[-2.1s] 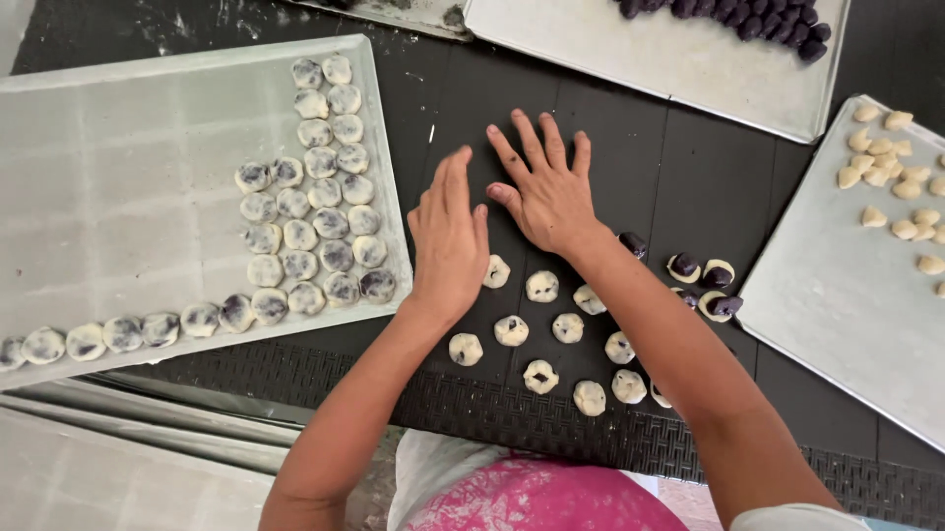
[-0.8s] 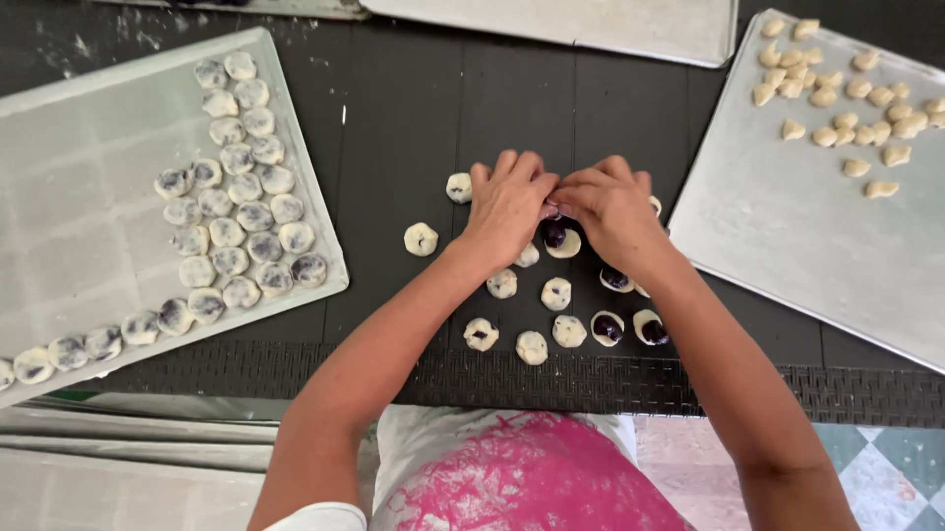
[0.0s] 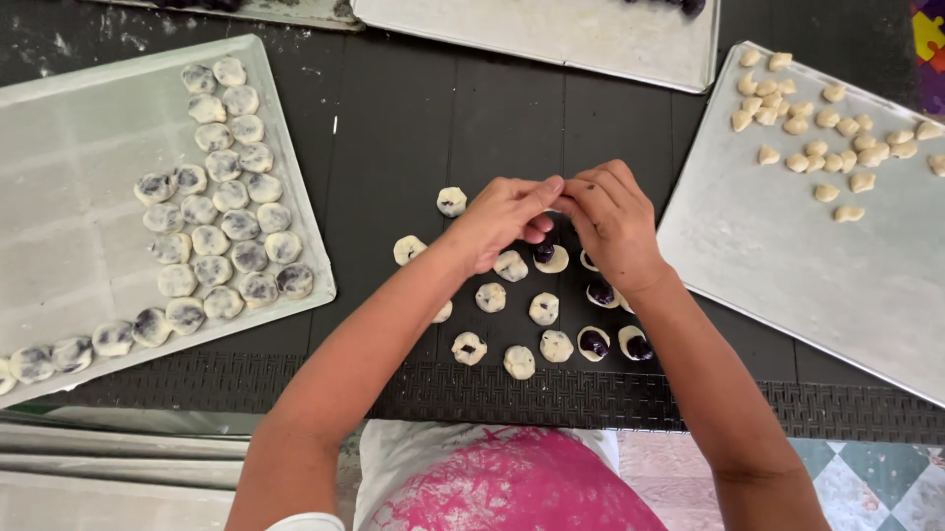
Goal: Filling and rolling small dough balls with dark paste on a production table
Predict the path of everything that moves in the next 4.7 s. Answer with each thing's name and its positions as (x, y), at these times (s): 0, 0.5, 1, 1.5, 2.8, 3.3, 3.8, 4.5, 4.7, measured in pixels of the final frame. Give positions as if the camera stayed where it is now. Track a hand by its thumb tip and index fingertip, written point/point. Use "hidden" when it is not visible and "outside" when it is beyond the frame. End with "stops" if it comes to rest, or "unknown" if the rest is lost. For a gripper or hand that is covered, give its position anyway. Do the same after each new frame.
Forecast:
left hand: (561, 185)/(566, 194) (553, 183)/(555, 184) (536, 199)/(528, 171) (543, 205)/(543, 186) (562, 274)/(564, 264) (554, 284)/(545, 263) (579, 271)/(570, 257) (575, 248)/(574, 231) (555, 255)/(574, 209)
right hand: (552, 198)/(560, 185) (543, 211)/(565, 192) (554, 214)/(557, 184) (542, 198)/(553, 199) (555, 241)/(556, 241) (559, 284)/(565, 257) (560, 281)/(576, 255) (560, 260)/(579, 246) (558, 249)/(576, 260)

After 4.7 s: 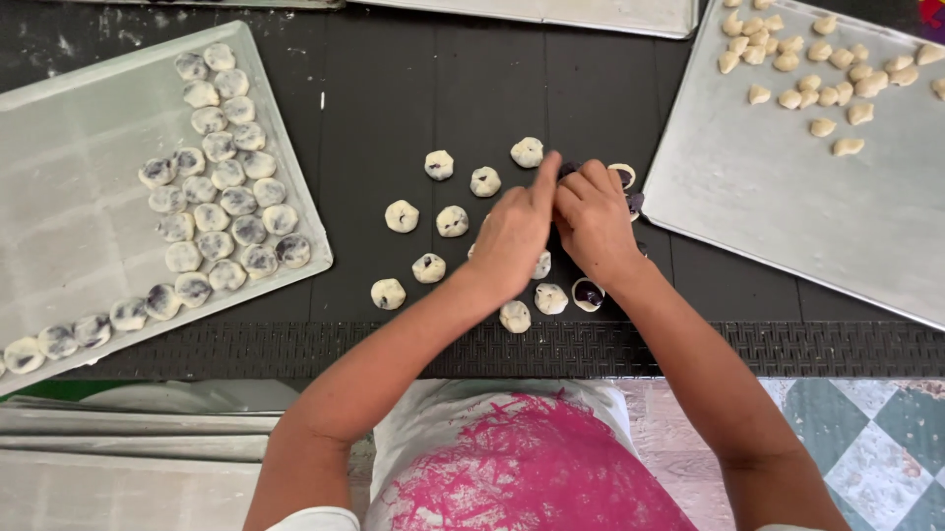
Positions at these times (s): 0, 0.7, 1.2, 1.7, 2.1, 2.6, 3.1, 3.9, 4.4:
dough piece with dark paste: (588, 295) (588, 295) (588, 295) (588, 295) (588, 295) (597, 300) (599, 312) (598, 321) (597, 326)
left hand: (541, 203)/(554, 152) (547, 214)/(546, 200) (551, 206)/(537, 204) (510, 185)/(498, 184) (565, 218)/(561, 215) (601, 310)/(588, 297) (602, 305)/(601, 292) (607, 306)/(607, 303) (610, 315)/(610, 308)
right hand: (546, 200)/(564, 209) (543, 215)/(558, 207) (550, 203)/(557, 206) (502, 156)/(499, 117) (614, 191)/(619, 181) (597, 282)/(600, 282) (593, 320)/(600, 303) (608, 338)/(614, 330) (604, 343)/(612, 337)

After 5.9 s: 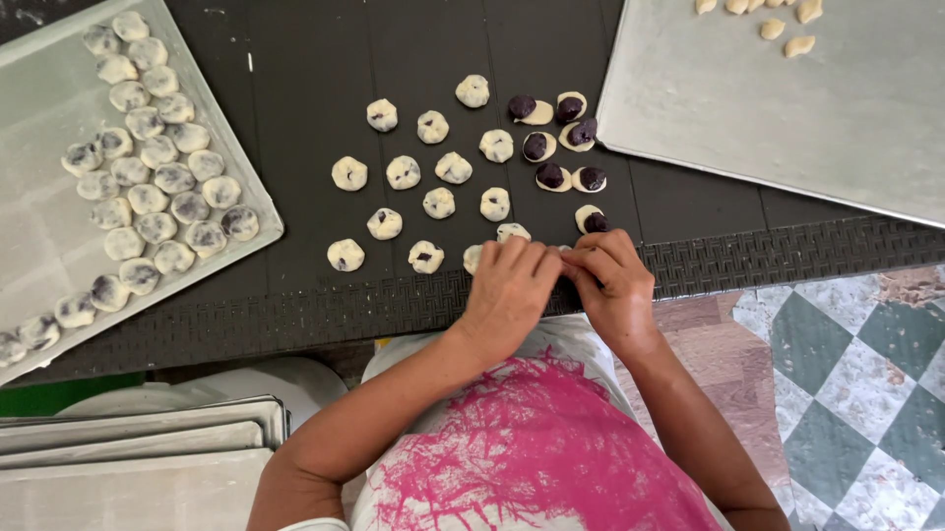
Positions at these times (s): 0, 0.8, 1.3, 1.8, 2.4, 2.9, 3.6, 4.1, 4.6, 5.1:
metal baking tray of filled dough rounds: (71, 184) (71, 184) (110, 192) (79, 211) (30, 202) stops
dough piece with dark paste: (563, 255) (474, 470) stops
filled dough ball: (345, 255) (345, 255) (345, 255) (345, 255) (345, 255) (336, 334) (115, 241) (148, 119) (158, 116) (163, 128)
filled dough ball: (349, 173) (349, 173) (349, 173) (349, 173) (349, 173) (362, 265) (169, 183) (188, 96) (178, 108) (182, 112)
left hand: (555, 264)/(554, 255) (356, 277)/(351, 257) outside outside outside (272, 378)/(259, 355) (10, 277)/outside (85, 118)/(64, 112) (98, 126)/(69, 100) (60, 112)/(61, 87)
right hand: (559, 259)/(564, 255) (501, 236)/(491, 166) (298, 177)/(268, 154) (223, 151)/(220, 126) (290, 157)/(272, 131) (339, 294)/(334, 266) (119, 214)/(109, 190) (147, 95)/(144, 80) (142, 113)/(123, 96) (38, 142)/(69, 73)

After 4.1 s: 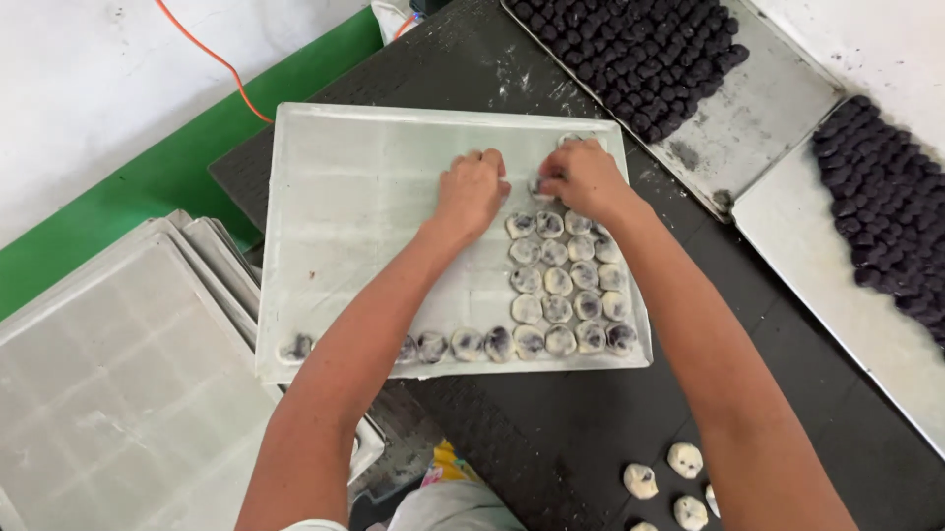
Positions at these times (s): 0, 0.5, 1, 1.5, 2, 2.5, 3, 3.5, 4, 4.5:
filled dough ball: (502, 187) (521, 194) stops
filled dough ball: (639, 481) (639, 481) (639, 481) (639, 481) (639, 481) (639, 481) (645, 482) (605, 389) (512, 166) (516, 170)
filled dough ball: (731, 302) (731, 302) (731, 302) (731, 302) (731, 302) (731, 302) (697, 387) (614, 314) (533, 168) (540, 173)
left hand: (506, 187)/(497, 177) (525, 204)/(523, 179) (508, 182)/(519, 166) (502, 182)/(512, 162) (520, 203)/(525, 185) (504, 200)/(500, 138) (659, 483)/(660, 455) (607, 387)/(596, 384) (512, 165)/(511, 153) (515, 163)/(515, 154)
right hand: (542, 186)/(544, 173) (546, 203)/(543, 186) (528, 217)/(560, 174) (545, 183)/(577, 138) (557, 177)/(588, 127) (496, 253)/(519, 198) (703, 416)/(709, 383) (606, 326)/(614, 306) (529, 162)/(528, 150) (537, 165)/(533, 157)

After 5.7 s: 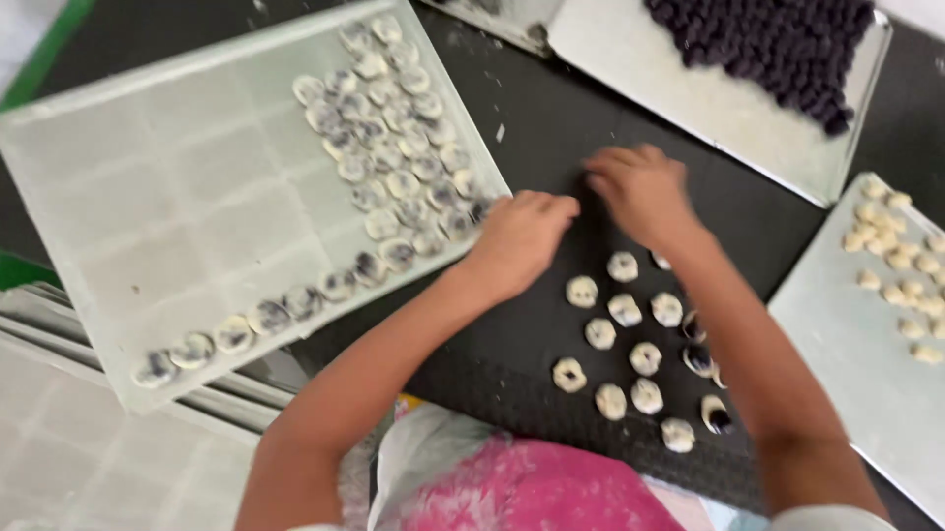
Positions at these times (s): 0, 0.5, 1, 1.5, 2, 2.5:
dough piece with dark paste: (661, 260) (628, 237) (312, 49) stops
filled dough ball: (582, 291) (572, 298) (283, 57) (289, 60) (296, 64) (232, 48)
left hand: (568, 223)/(576, 212) (570, 305)/(562, 290) (271, 54)/(270, 47) (298, 66)/(278, 51) (299, 58)/(281, 43) (298, 154)/(300, 131)
right hand: (590, 183)/(588, 168) (627, 237)/(643, 230) (317, 44)/(316, 35) (320, 56)/(309, 47) (406, 39)/(384, 20) (408, 307)/(399, 223)

